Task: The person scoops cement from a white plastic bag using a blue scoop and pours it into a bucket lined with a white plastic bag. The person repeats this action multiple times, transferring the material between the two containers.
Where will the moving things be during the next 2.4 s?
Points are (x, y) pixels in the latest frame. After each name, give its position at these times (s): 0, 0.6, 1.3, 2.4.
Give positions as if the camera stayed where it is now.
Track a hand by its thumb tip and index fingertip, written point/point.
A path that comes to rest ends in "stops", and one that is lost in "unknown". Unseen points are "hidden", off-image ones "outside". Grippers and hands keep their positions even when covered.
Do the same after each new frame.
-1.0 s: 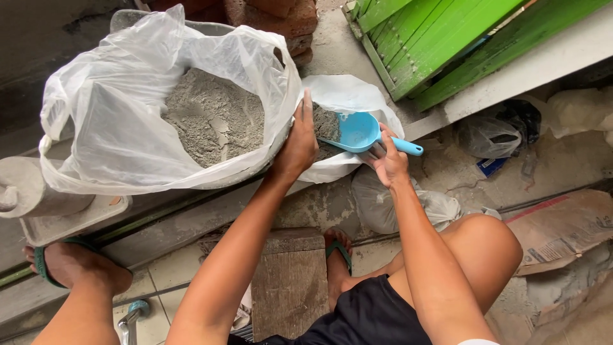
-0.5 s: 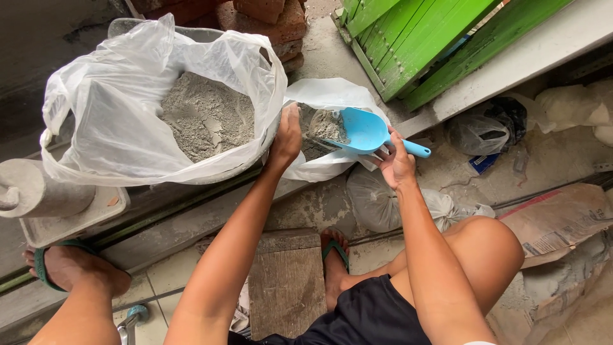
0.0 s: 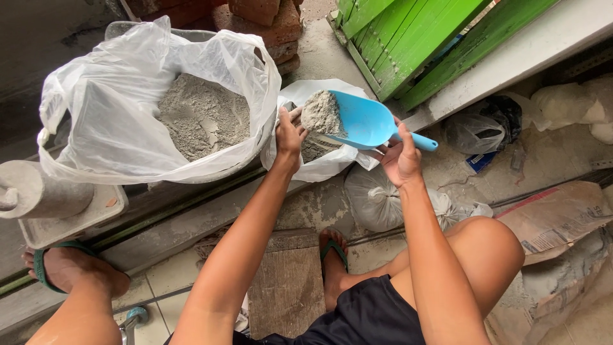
blue plastic scoop: (359, 121) (417, 59) (278, 52) (221, 87)
large white plastic liner bag: (161, 108) (161, 108) (161, 108) (192, 108)
left hand: (280, 110)/(300, 111) (276, 73)/(311, 57) (144, 92)/(157, 78) (161, 36)/(169, 40)
right hand: (402, 127)/(391, 118) (510, 64)/(469, 49) (354, 47)/(333, 32) (258, 71)/(252, 58)

